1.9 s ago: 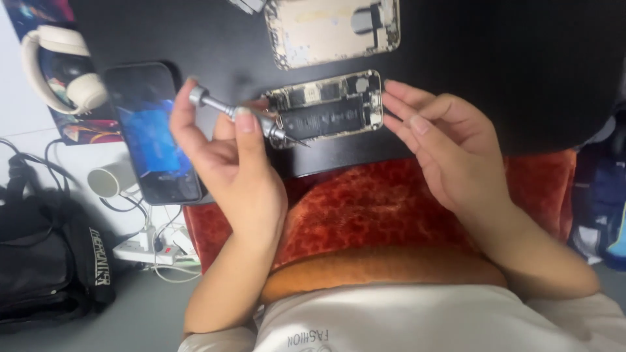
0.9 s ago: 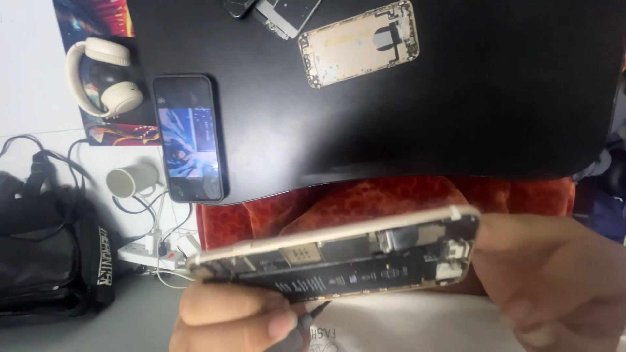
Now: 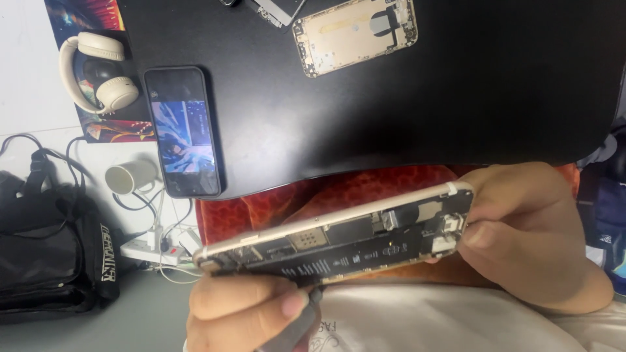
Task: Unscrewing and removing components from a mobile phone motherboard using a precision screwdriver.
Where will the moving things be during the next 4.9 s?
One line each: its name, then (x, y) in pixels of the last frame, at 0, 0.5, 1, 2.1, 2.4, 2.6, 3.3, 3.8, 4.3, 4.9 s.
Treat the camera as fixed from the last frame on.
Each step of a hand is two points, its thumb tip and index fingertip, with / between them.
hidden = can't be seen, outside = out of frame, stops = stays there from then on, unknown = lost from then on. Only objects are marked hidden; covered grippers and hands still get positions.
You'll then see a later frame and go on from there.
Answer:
opened phone with exposed battery and motherboard: (337, 246) (340, 208) (300, 190) (358, 145) (361, 206) (389, 247) (397, 244) (396, 244) (387, 239) (366, 243)
silver precision screwdriver: (296, 328) (280, 312) (250, 292) (289, 262) (282, 290) (327, 236) (319, 257) (316, 253) (320, 245) (303, 255)
left hand: (312, 292)/(293, 301) (319, 292)/(270, 284) (288, 291)/(230, 289) (327, 265)/(253, 261) (323, 264)/(299, 221) (359, 253)/(290, 234) (354, 273)/(280, 250) (357, 297)/(278, 259) (394, 270)/(288, 251) (269, 270)/(325, 204)
right hand: (466, 228)/(459, 239) (448, 203)/(435, 214) (416, 131)/(402, 150) (421, 155)/(399, 130) (421, 197)/(405, 195) (440, 205)/(399, 195) (436, 214)/(397, 203) (435, 214)/(425, 241) (423, 217)/(407, 242) (412, 227)/(379, 207)

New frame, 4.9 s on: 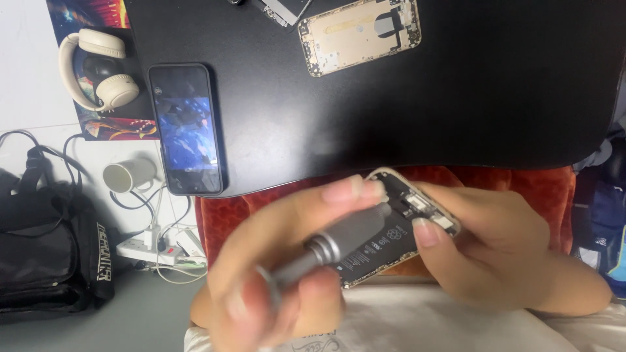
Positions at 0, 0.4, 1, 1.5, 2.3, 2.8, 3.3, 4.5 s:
opened phone with exposed battery and motherboard: (377, 242) (385, 234) (385, 230) (381, 234) (387, 252) (378, 243) (363, 126) (345, 121)
silver precision screwdriver: (327, 248) (329, 252) (373, 270) (358, 250) (342, 255) (353, 253) (368, 98) (367, 83)
left hand: (296, 262)/(345, 199) (342, 297)/(305, 250) (403, 310)/(371, 333) (368, 305)/(343, 345) (317, 288)/(306, 329) (378, 298)/(343, 323) (378, 101)/(348, 50) (376, 94)/(358, 43)
right hand: (424, 225)/(389, 205) (431, 222)/(418, 229) (431, 218)/(404, 227) (431, 223)/(407, 229) (431, 223)/(426, 251) (420, 213)/(400, 226) (387, 141)/(375, 118) (377, 143)/(395, 87)

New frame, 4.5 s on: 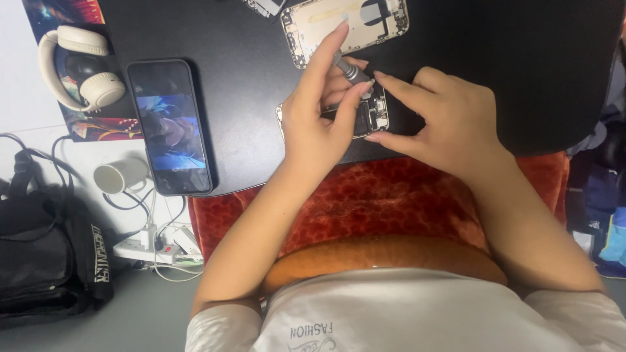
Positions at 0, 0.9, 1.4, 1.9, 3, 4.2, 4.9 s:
left hand: (363, 85)/(341, 33) (358, 78)/(337, 28) (367, 78)/(359, 28) (358, 75)/(362, 28) (356, 66)/(337, 15) (367, 67)/(352, 19) (358, 72)/(350, 24)

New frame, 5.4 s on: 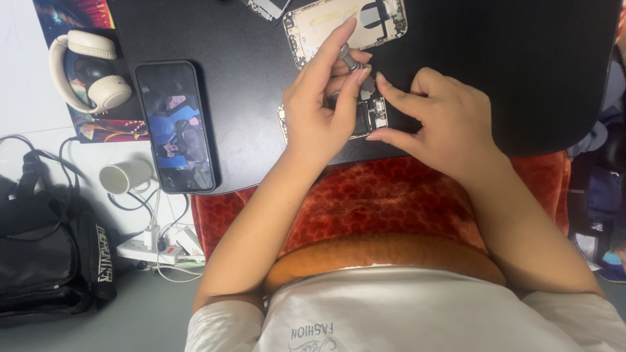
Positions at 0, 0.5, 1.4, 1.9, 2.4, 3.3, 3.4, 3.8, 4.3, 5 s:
silver precision screwdriver: (356, 69) (362, 74) (359, 68) (356, 68) (356, 67) (363, 72) (367, 76) (365, 75) (365, 72) (386, 89)
left hand: (360, 71)/(351, 27) (370, 79)/(365, 36) (368, 68)/(362, 30) (368, 75)/(353, 21) (368, 73)/(355, 24) (376, 79)/(372, 37) (376, 80)/(377, 42) (374, 81)/(374, 42) (376, 79)/(374, 39) (388, 100)/(415, 81)
right hand: (370, 136)/(381, 84) (370, 137)/(384, 85) (371, 136)/(381, 85) (371, 136)/(382, 86) (372, 136)/(382, 85) (371, 136)/(384, 87) (371, 136)/(383, 87) (370, 137)/(383, 87) (370, 136)/(383, 86) (378, 121)/(397, 111)

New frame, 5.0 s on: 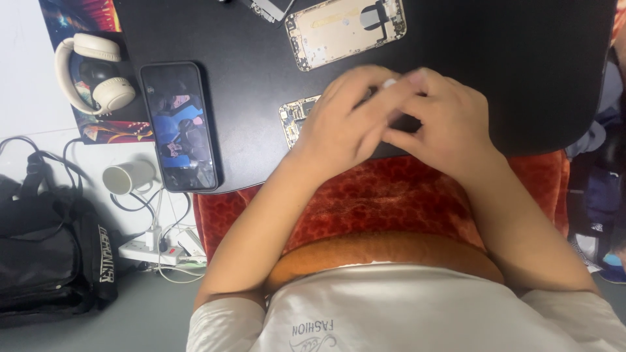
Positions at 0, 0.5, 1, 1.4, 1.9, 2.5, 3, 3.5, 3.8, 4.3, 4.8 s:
silver precision screwdriver: (385, 88) (391, 95) (391, 84) (384, 84) (373, 84) outside (339, 67) stops
left hand: (387, 99)/(414, 80) (378, 97)/(433, 89) (387, 90)/(421, 79) (382, 94)/(419, 79) (377, 90)/(389, 45) (333, 12)/outside (357, 77)/(311, 31) (356, 77)/(311, 30) (358, 79)/(315, 31) stops
right hand: (378, 121)/(397, 110) (381, 125)/(420, 110) (378, 126)/(395, 108) (379, 131)/(387, 98) (373, 134)/(386, 96) (364, 129)/(382, 82) (380, 97)/(393, 85) (388, 92)/(392, 92) stops

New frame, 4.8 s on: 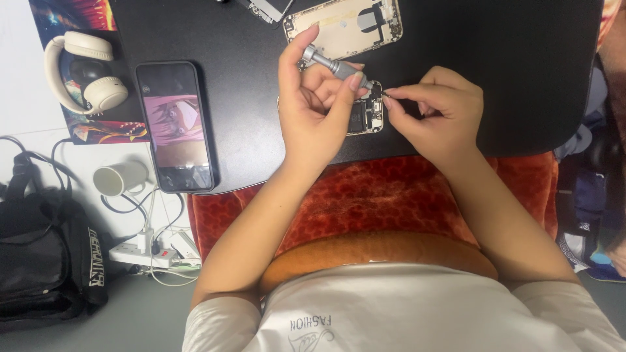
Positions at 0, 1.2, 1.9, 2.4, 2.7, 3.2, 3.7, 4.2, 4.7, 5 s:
silver precision screwdriver: (339, 68) (339, 68) (340, 69) (332, 90) (340, 90) (337, 86) (335, 85) (331, 81) (344, 73) (272, 63)
left hand: (356, 80)/(314, 32) (355, 79)/(313, 31) (357, 82)/(312, 30) (351, 102)/(299, 49) (360, 106)/(327, 60) (353, 99)/(322, 54) (351, 96)/(316, 50) (349, 94)/(311, 49) (364, 87)/(328, 38) (288, 66)/(227, 32)
right hand: (386, 91)/(387, 90) (384, 92)/(388, 89) (384, 103)/(392, 87) (365, 135)/(378, 79) (366, 132)/(375, 81) (364, 131)/(376, 83) (374, 134)/(376, 83) (373, 132)/(379, 86) (369, 132)/(379, 87) (367, 134)/(379, 85)

